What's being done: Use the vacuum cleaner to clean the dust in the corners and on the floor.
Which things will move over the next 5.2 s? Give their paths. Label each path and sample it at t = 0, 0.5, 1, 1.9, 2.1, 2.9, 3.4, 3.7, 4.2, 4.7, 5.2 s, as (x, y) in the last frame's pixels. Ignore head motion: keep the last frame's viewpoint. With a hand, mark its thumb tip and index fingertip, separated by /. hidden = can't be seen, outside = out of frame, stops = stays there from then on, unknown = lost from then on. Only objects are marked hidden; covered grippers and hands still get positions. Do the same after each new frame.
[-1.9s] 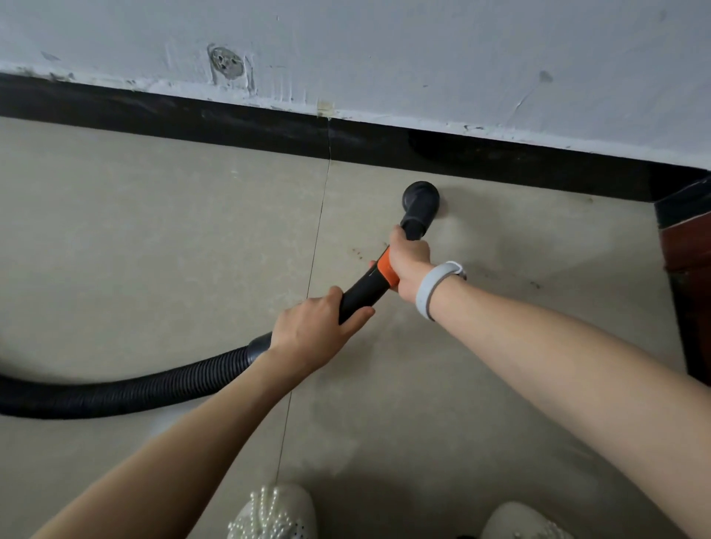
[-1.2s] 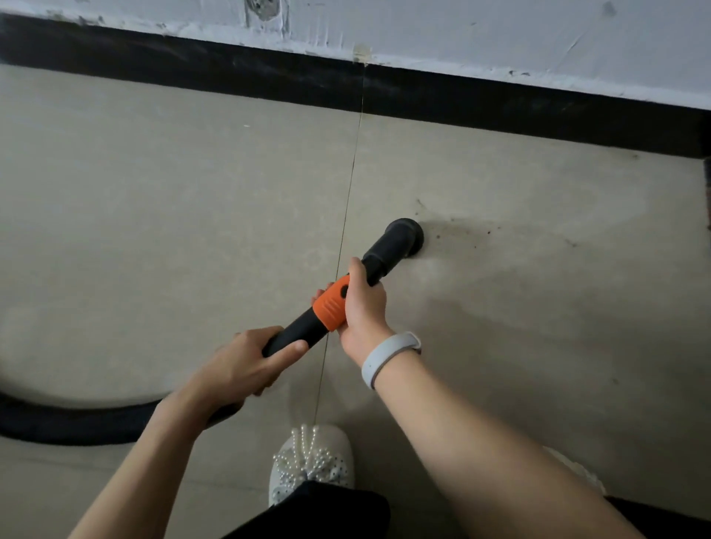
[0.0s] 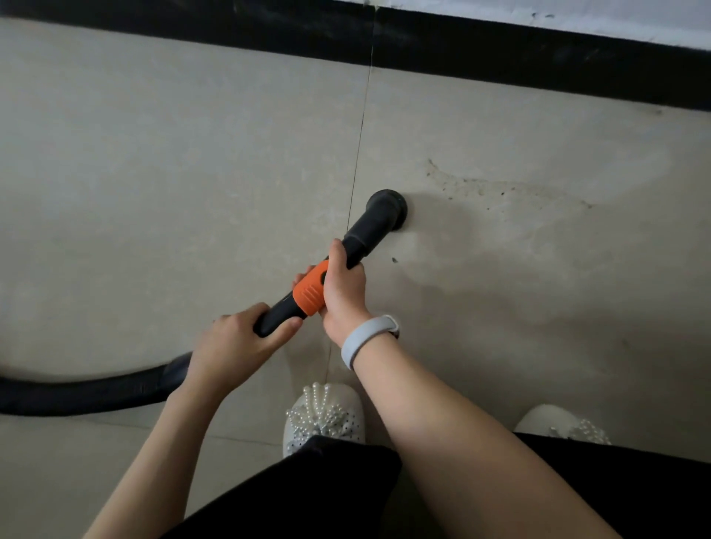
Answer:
black vacuum hose with orange-collared handle and brush nozzle: (295, 303) (303, 335) (266, 355) (263, 359) (261, 352) (253, 349) (322, 288) (348, 240) (366, 285) (386, 297) (399, 260)
left hand: (293, 318)/(260, 337) (302, 351)/(258, 364) (265, 374)/(223, 390) (263, 377)/(219, 397) (263, 369)/(219, 387) (251, 365)/(207, 391) (319, 305)/(282, 326) (341, 262)/(304, 279) (357, 306)/(317, 312) (375, 317)/(338, 319) (393, 280)/(356, 282)
right hand: (328, 244)/(325, 260) (350, 279)/(342, 291) (308, 299)/(304, 310) (298, 301)/(296, 313) (298, 297)/(293, 310) (285, 290)/(283, 304) (351, 231)/(347, 249) (376, 184)/(370, 206) (403, 236)/(392, 252) (425, 249)/(411, 263) (437, 213)/(420, 230)

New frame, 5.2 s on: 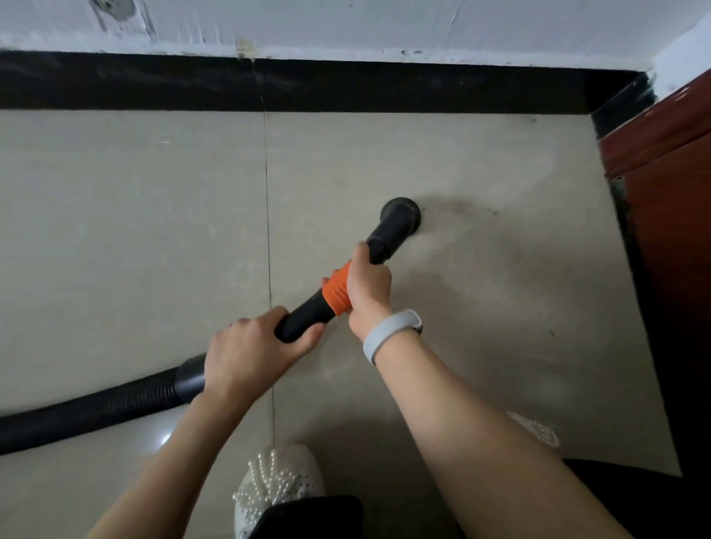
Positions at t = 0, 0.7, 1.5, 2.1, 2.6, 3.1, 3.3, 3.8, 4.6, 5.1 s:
black vacuum hose with orange-collared handle and brush nozzle: (324, 303) (356, 299) (401, 317) (421, 285) (440, 233) (439, 360) (401, 316) (384, 372) (357, 409) (248, 352)
left hand: (318, 328)/(282, 337) (349, 321)/(311, 326) (389, 338)/(353, 333) (411, 305)/(372, 299) (437, 251)/(392, 254) (420, 370)/(391, 346) (389, 337)/(352, 323) (385, 394)/(340, 390) (355, 425)/(305, 416) (253, 364)/(208, 401)
right hand: (354, 247)/(343, 266) (388, 247)/(374, 265) (439, 273)/(427, 287) (460, 245)/(448, 258) (469, 194)/(458, 208) (489, 335)/(466, 340) (446, 281)/(429, 294) (431, 322)/(417, 336) (414, 364)/(392, 379) (287, 280)/(299, 299)

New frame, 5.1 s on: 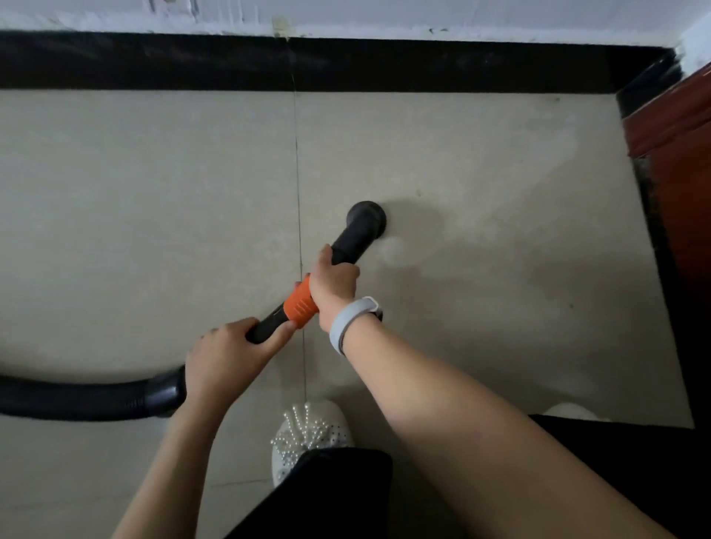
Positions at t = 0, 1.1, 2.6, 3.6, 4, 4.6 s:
black vacuum hose with orange-collared handle and brush nozzle: (286, 312) (268, 357) (327, 265) (241, 274) (338, 203) (479, 195)
left hand: (292, 321)/(252, 353) (287, 337)/(264, 335) (353, 262)/(335, 258) (233, 294)/(224, 333) (324, 220)/(309, 247) (466, 197)/(397, 220)
right hand: (321, 248)/(330, 268) (293, 257)/(289, 284) (359, 192)/(361, 204) (258, 190)/(306, 183) (359, 136)/(395, 144) (542, 122)/(532, 160)

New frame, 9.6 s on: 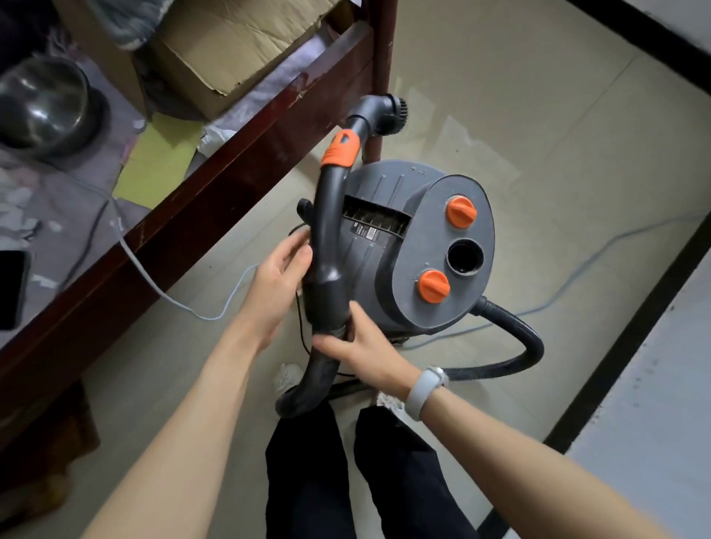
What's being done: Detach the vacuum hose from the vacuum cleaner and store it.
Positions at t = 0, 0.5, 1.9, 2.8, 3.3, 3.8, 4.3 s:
black vacuum hose with orange-collared handle and brush nozzle: (328, 239) (437, 206) (538, 244) (458, 203) (418, 143) (479, 119) (437, 111)
left hand: (309, 247)/(317, 230) (344, 360)/(340, 328) (398, 291)/(390, 246) (410, 231)/(413, 174) (347, 157)/(350, 122) (386, 159)/(386, 112) (351, 152)/(344, 123)
right hand: (312, 338)/(323, 313) (413, 211)/(416, 205) outside/(709, 277) (498, 241)/(516, 190) (465, 188)/(486, 175) (530, 161)/(561, 139) (498, 151)/(517, 123)

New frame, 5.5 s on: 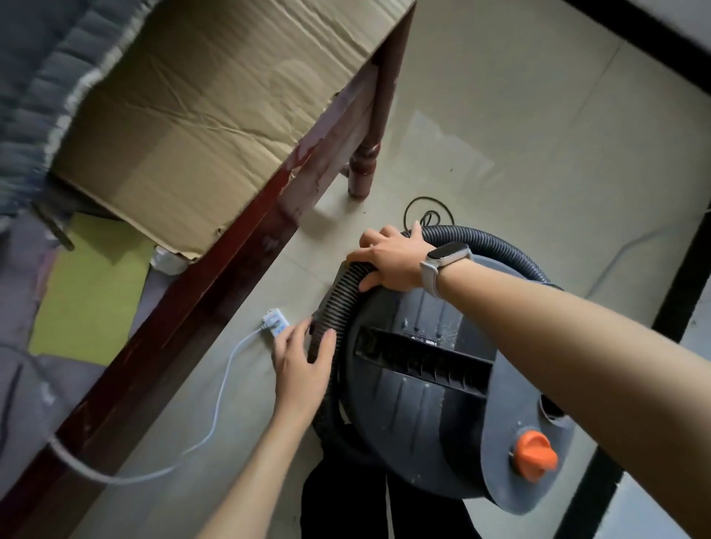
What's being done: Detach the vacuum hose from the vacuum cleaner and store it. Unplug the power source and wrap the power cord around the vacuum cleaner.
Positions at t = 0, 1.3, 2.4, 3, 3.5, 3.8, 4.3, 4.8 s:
black vacuum hose with orange-collared handle and brush nozzle: (347, 291) (369, 262) (367, 460) (411, 437) stops
white power strip: (277, 325) (277, 325) (277, 325) (277, 325) (277, 325) (282, 336) (270, 374) (270, 373)
black power plug with cord: hidden hidden hidden (288, 352) (288, 352) (284, 362) (274, 398) (274, 398)
left hand: (328, 331)/(313, 312) (360, 305)/(343, 275) (477, 521)/(471, 482) (254, 534)/(255, 495) (268, 419)/(266, 393) (265, 389)/(260, 366) (272, 392)/(273, 370) (272, 388)/(274, 369)
right hand: (354, 283)/(346, 260) (446, 266)/(436, 238) (525, 503)/(508, 472) (313, 524)/(311, 490) (288, 376)/(290, 363) (284, 370)/(285, 364) (275, 396)/(274, 390) (275, 394)/(280, 393)

